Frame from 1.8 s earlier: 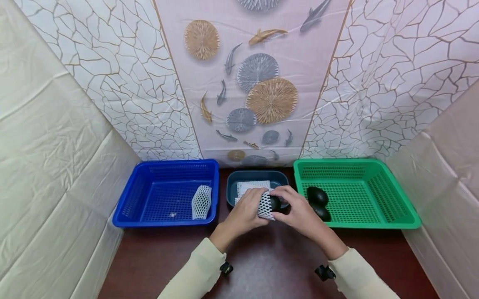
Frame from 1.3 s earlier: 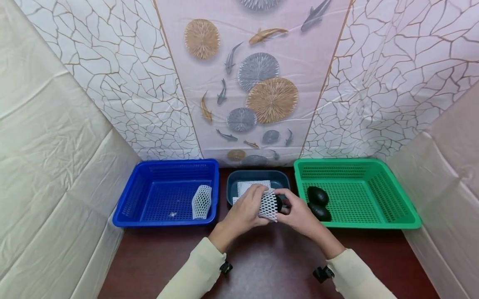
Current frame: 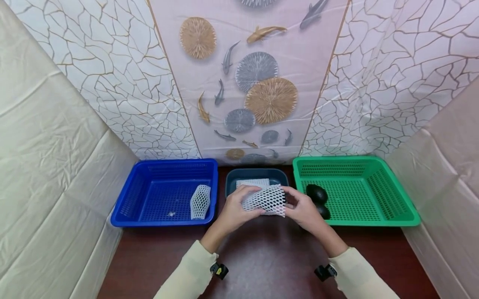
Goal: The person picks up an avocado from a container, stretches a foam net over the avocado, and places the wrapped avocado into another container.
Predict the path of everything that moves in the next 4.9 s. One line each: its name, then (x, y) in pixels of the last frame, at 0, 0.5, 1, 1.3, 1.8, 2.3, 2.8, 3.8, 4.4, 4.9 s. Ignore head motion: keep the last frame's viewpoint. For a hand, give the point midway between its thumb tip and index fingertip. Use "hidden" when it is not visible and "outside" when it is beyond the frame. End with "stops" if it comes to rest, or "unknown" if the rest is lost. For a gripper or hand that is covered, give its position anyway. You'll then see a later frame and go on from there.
dark green avocado: (267, 199) (264, 202) (263, 203) (263, 204) (263, 204) (233, 191) (205, 183) (180, 191) (181, 197) (182, 201)
white foam net: (265, 200) (264, 206) (264, 207) (264, 209) (264, 208) (234, 193) (206, 184) (180, 195) (181, 201) (182, 204)
left hand: (268, 199) (270, 201) (270, 203) (270, 204) (269, 201) (242, 188) (213, 180) (183, 187) (185, 192) (186, 196)
right hand: (282, 196) (277, 198) (275, 201) (273, 203) (274, 200) (270, 196) (249, 204) (222, 221) (220, 226) (219, 228)

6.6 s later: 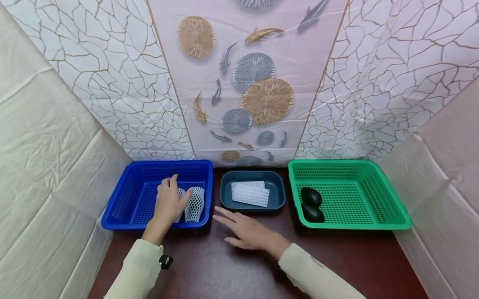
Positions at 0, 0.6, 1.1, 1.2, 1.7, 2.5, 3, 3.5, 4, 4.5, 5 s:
left hand: (190, 181) (209, 186) (227, 193) (231, 195) (241, 200) (248, 208) (248, 210) (247, 208) stops
right hand: (224, 227) (252, 217) (279, 204) (284, 201) (305, 189) (309, 187) (311, 190) (312, 191) (315, 189) (315, 186) (313, 185)

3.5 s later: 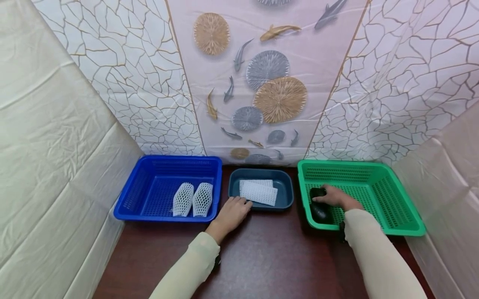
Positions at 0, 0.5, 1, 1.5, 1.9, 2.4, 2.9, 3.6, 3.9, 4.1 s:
dark green avocado: (318, 194) (322, 192) (325, 189) (323, 187) (315, 192) (305, 201) (290, 215) (281, 231) (280, 234) (280, 235)
right hand: (321, 192) (324, 190) (325, 187) (323, 186) (315, 190) (303, 199) (288, 212) (281, 228) (281, 231) (281, 232)

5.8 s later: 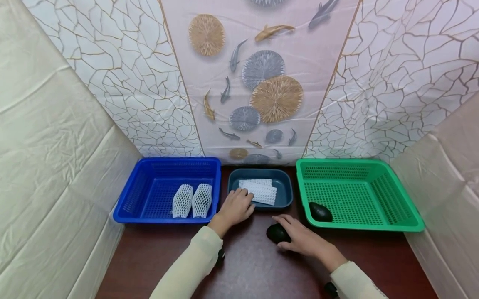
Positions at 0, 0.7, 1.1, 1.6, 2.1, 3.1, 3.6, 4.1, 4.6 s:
white foam net: (260, 194) (260, 194) (265, 194) (262, 195) (263, 193) (269, 195) (271, 198) (275, 198) (272, 204)
left hand: (257, 200) (265, 189) (266, 190) (263, 191) (263, 186) (269, 186) (273, 186) (278, 191) (274, 189)
right hand: (279, 229) (279, 209) (278, 200) (278, 199) (286, 192) (287, 192) (286, 195) (287, 199) (288, 202)

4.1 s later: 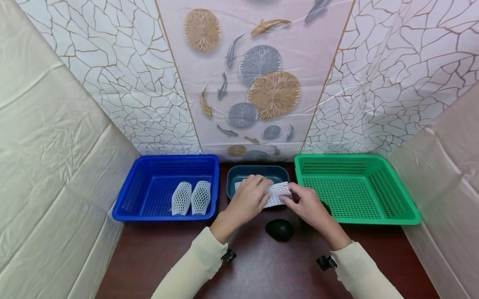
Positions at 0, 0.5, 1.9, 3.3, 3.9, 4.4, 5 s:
white foam net: (273, 194) (270, 200) (273, 197) (274, 200) (273, 200) (268, 195) (261, 196)
left hand: (276, 187) (273, 186) (276, 194) (281, 195) (282, 201) (273, 195) (263, 193)
right hand: (286, 196) (286, 198) (283, 198) (286, 201) (287, 201) (292, 198) (284, 217)

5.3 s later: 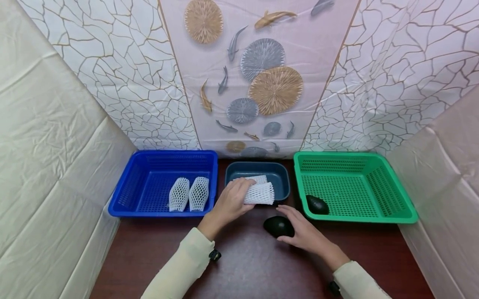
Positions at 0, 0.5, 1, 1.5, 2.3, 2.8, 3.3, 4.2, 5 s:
dark green avocado: (278, 227) (279, 227) (279, 227) (279, 220) (287, 197) (285, 196) (282, 197) (275, 199) (269, 202)
white foam net: (258, 194) (256, 195) (255, 194) (253, 194) (253, 194) (256, 195) (259, 197) (263, 200) (264, 204)
left hand: (259, 191) (257, 192) (256, 191) (255, 192) (255, 192) (258, 192) (263, 194) (269, 198) (272, 201)
right hand: (281, 222) (283, 225) (282, 224) (282, 217) (293, 197) (289, 194) (284, 196) (280, 198) (277, 201)

